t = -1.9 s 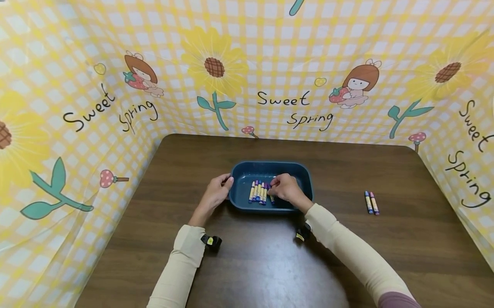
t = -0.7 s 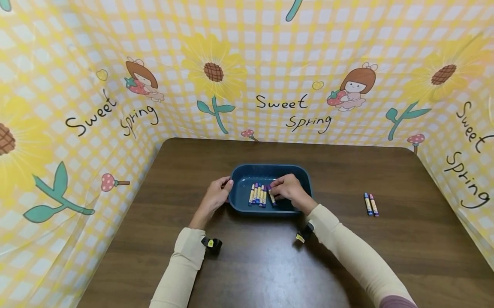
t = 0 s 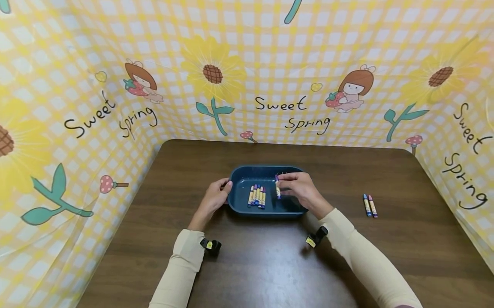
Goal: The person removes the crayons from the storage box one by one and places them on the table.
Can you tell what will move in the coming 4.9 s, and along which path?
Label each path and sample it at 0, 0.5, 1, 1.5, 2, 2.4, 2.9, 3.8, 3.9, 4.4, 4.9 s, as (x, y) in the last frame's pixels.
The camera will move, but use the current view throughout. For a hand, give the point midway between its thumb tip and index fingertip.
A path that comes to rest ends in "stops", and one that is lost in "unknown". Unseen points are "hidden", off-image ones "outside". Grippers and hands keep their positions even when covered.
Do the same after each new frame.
dark purple crayon: (278, 187) (288, 185) (302, 182) (317, 185) (332, 188) (342, 191) (354, 194) (373, 199) (375, 200) (381, 203) (379, 205)
right hand: (268, 181) (279, 177) (292, 174) (307, 177) (322, 181) (332, 184) (345, 187) (363, 192) (365, 192) (369, 195) (364, 198)

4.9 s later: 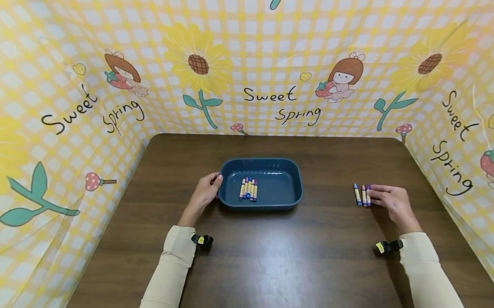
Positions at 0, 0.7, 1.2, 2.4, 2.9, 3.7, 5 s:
right hand: (354, 189) (357, 191) (358, 192) (361, 176) (347, 175) (321, 169) (270, 162)

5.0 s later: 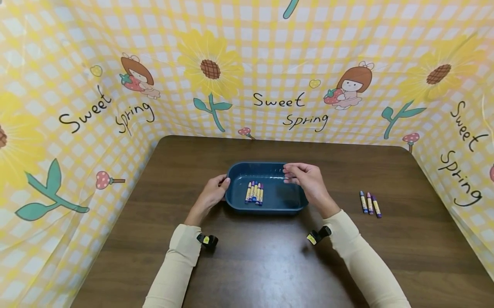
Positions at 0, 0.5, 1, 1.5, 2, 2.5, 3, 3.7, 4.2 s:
purple crayon: (261, 194) (261, 194) (261, 194) (261, 194) (262, 194) (260, 194) (260, 193) (265, 193) (273, 186)
right hand: (277, 166) (262, 171) (253, 181) (254, 185) (252, 190) (250, 192) (250, 194) (254, 186) (263, 179)

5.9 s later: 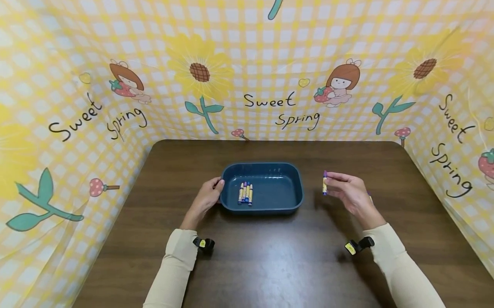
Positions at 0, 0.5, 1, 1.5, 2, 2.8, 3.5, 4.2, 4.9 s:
purple crayon: (325, 183) (345, 188) (361, 192) (373, 196) (379, 200) (377, 202) stops
right hand: (315, 177) (335, 182) (352, 185) (365, 188) (368, 194) (363, 199) (365, 199) (370, 194) (357, 180)

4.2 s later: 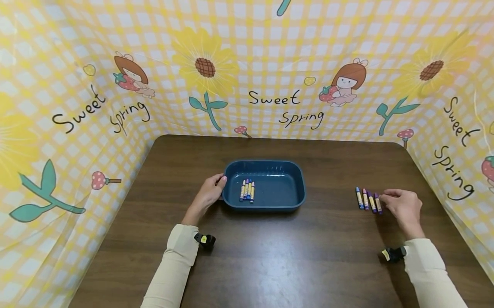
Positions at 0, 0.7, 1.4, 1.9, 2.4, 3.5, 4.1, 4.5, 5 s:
right hand: (371, 195) (359, 180) (330, 170) (308, 164) (287, 162) (246, 177) (246, 184) stops

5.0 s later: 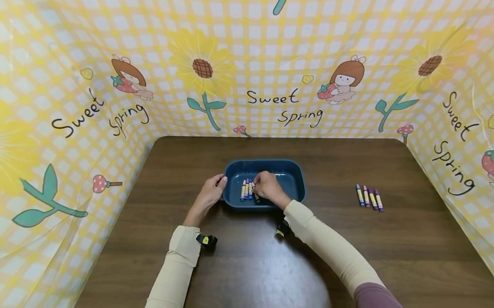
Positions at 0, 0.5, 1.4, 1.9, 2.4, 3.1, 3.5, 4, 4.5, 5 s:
pale pink crayon: (255, 192) (254, 188) (262, 185) (274, 175) (305, 174) (332, 183) (349, 187) (372, 191) (385, 195) (385, 198)
right hand: (245, 187) (247, 191) (252, 178) (266, 168) (297, 167) (324, 177) (341, 181) (364, 184) (375, 189) (373, 192)

